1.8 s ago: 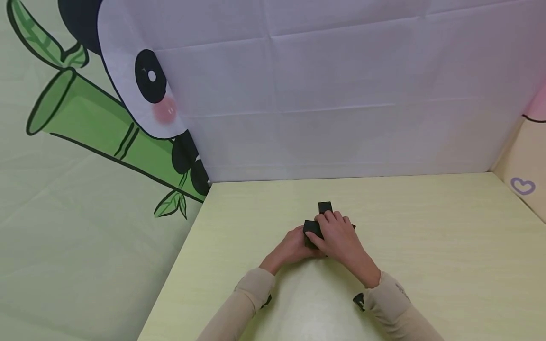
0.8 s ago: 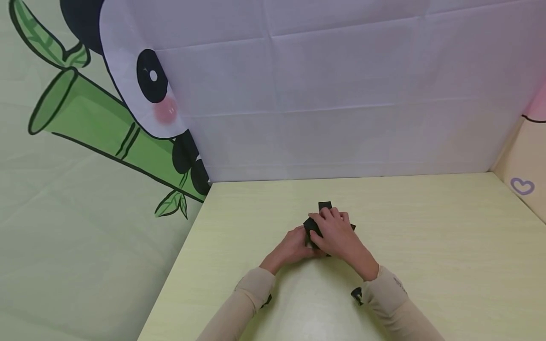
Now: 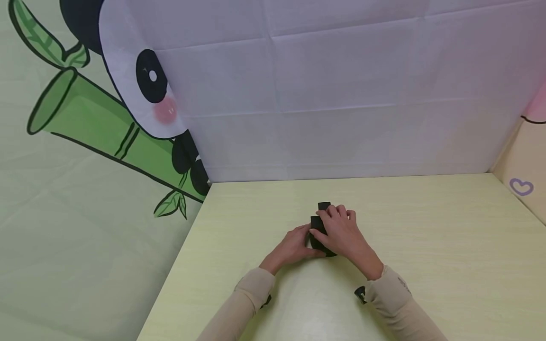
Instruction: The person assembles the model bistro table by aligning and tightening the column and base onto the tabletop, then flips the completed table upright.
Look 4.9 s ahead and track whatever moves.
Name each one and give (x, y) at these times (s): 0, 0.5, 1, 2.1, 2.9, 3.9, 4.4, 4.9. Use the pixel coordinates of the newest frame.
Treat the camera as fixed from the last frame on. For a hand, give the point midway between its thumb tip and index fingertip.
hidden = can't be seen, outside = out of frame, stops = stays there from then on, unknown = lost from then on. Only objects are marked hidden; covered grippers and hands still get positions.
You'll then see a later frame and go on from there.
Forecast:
right hand: (308, 222) (311, 221) (312, 231) (314, 232) (310, 235) (309, 233) (304, 233) (304, 231)

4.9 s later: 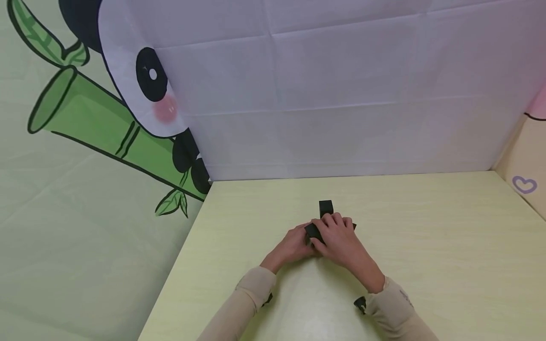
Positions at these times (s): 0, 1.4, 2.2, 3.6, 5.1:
black round model tabletop with attached legs: (328, 236) (328, 236) (328, 236) (330, 237) (342, 227)
black screw-in table leg: (313, 232) (313, 231) (314, 231) (315, 231) (326, 205)
right hand: (305, 230) (305, 230) (306, 230) (336, 247) (354, 222)

